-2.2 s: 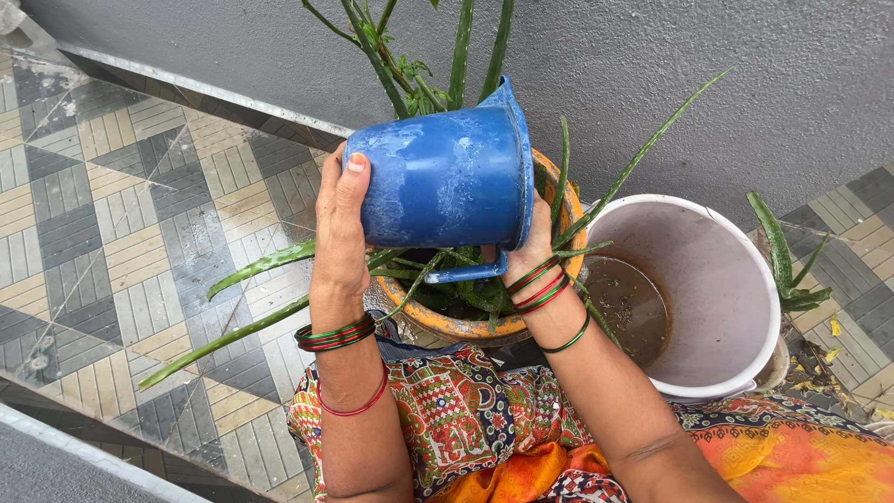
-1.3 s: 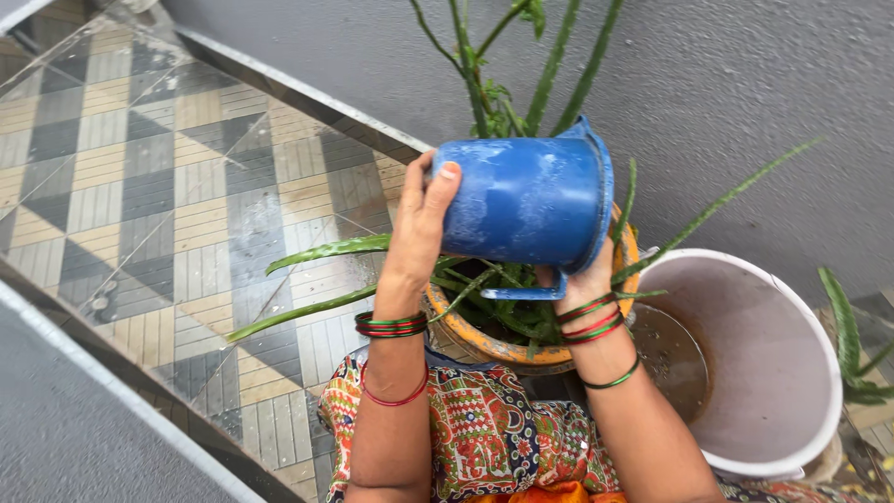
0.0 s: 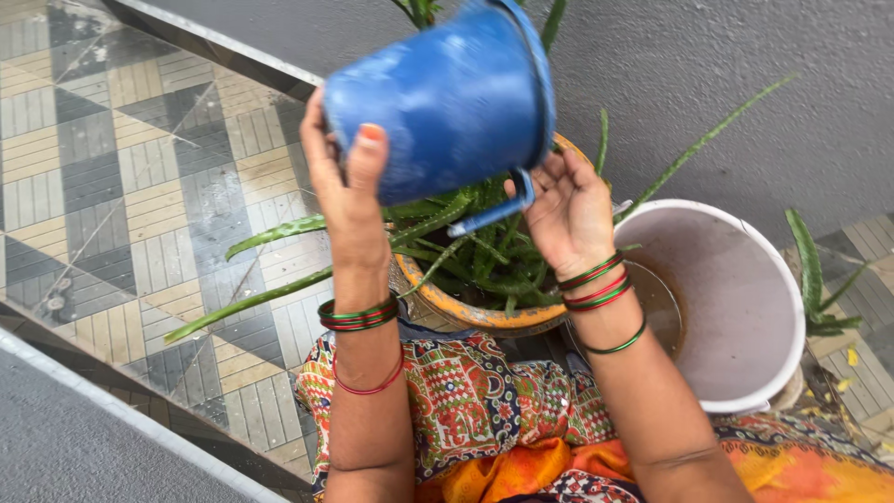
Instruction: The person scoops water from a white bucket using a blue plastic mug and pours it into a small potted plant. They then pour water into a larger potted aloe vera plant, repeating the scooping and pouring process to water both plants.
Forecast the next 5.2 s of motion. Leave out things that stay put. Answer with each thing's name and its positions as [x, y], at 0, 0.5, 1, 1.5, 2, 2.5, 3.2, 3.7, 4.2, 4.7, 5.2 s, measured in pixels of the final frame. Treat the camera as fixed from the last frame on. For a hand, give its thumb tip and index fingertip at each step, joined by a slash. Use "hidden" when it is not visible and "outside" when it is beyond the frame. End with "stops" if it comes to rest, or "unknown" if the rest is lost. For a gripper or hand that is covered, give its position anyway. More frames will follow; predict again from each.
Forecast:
blue plastic mug: [440, 106] [444, 92] [634, 146] outside outside outside outside outside [888, 257] [836, 279] [816, 281]
left hand: [373, 131]/[323, 84] [318, 127]/[391, 88] [486, 152]/[540, 123] [682, 211]/[651, 133] [675, 218]/[668, 156] [727, 269]/[721, 209] [777, 266]/[773, 199] [686, 215]/[666, 150] [595, 186]/[580, 136] [631, 153]/[617, 123] [642, 132]/[641, 130]
right hand: [572, 146]/[540, 141] [571, 185]/[570, 144] [743, 246]/[769, 133] outside outside outside outside outside outside [893, 295]/outside [848, 291]/[859, 280]

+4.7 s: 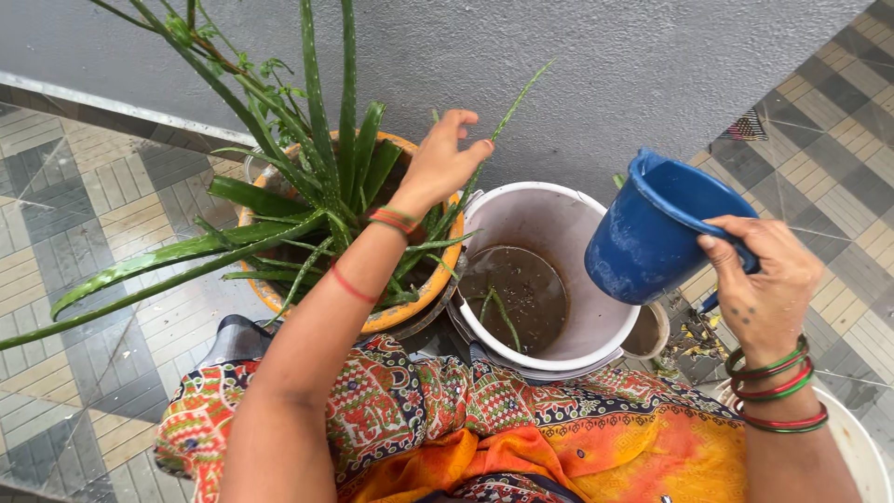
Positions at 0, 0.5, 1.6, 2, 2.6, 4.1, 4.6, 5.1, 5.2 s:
blue plastic mug: [662, 231] [645, 235] [427, 114] [376, 85] [375, 56] [330, 50] stops
left hand: [488, 145]/[473, 119] [495, 124]/[496, 123] [299, 130]/[279, 105] [314, 103]/[284, 73] [337, 108]/[332, 114] [331, 105]/[338, 114] [329, 104]/[337, 122] stops
right hand: [703, 236]/[714, 229] [668, 239]/[674, 228] [442, 131]/[417, 114] [382, 103]/[370, 83] [384, 66]/[369, 62] [377, 54]/[353, 64] [390, 49]/[363, 61] [384, 60]/[360, 64] [381, 58]/[357, 65]

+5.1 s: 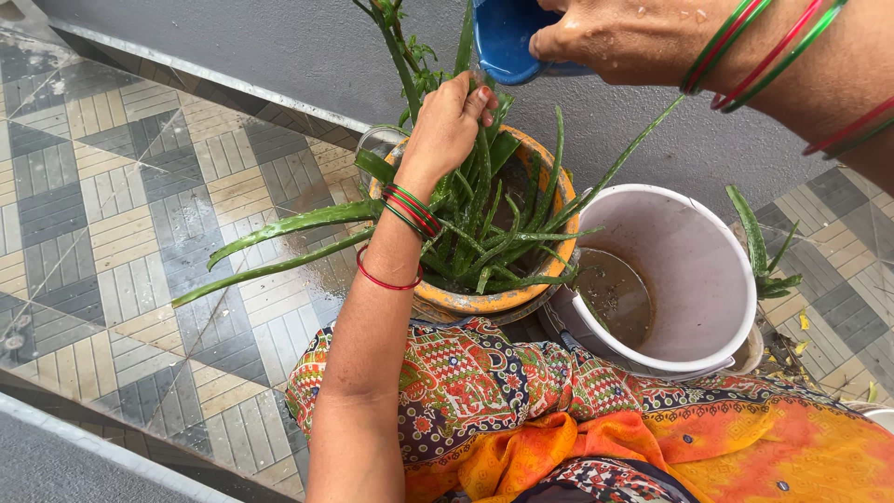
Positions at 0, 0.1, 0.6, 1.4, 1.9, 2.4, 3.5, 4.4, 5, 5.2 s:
blue plastic mug: [527, 34] [527, 34] [523, 31] [512, 25] [507, 27] [507, 28] [501, 32] outside outside outside
left hand: [486, 87]/[485, 105] [485, 85]/[484, 104] [483, 87]/[484, 106] [486, 88]/[487, 105] [486, 87]/[485, 103] [483, 87]/[482, 105] [483, 86]/[482, 103] [481, 100]/[482, 117] [482, 102]/[490, 120] [482, 101]/[489, 122]
right hand: [575, 46]/[547, 49] [573, 44]/[545, 49] [574, 37]/[553, 43] [570, 26]/[546, 38] [564, 30]/[543, 40] [560, 29]/[546, 36] [557, 32]/[551, 34] [566, 49]/[558, 47] [556, 54]/[558, 46] [556, 54]/[557, 46]

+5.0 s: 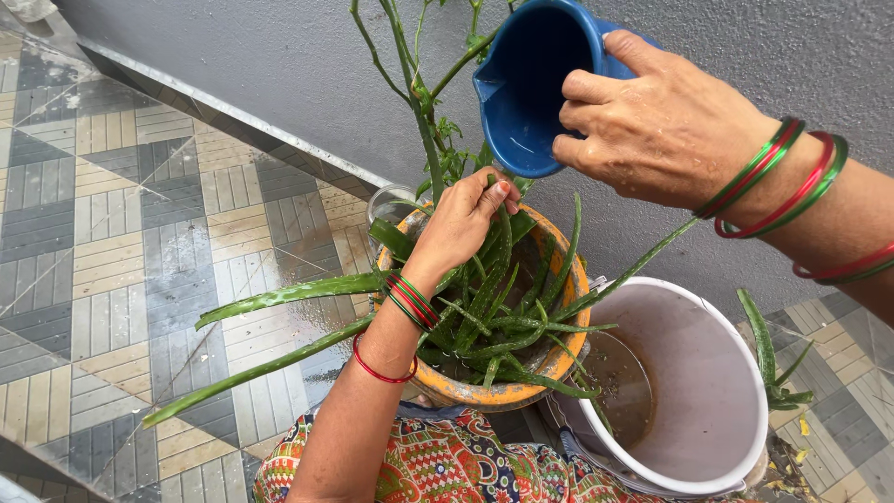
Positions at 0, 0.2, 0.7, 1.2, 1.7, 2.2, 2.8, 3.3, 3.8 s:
blue plastic mug: [556, 84] [555, 85] [555, 91] [562, 97] [577, 98] [579, 104] stops
left hand: [506, 181]/[512, 196] [506, 179]/[510, 199] [513, 187]/[515, 203] [508, 180]/[508, 196] [528, 215]/[509, 187] [500, 195]/[503, 202] stops
right hand: [590, 157]/[592, 149] [590, 157]/[592, 150] [588, 166]/[592, 155] [602, 176]/[605, 161] [606, 181]/[609, 166] [590, 182]/[599, 173] [592, 181]/[601, 171] [595, 190]/[597, 174] [587, 191]/[591, 172]

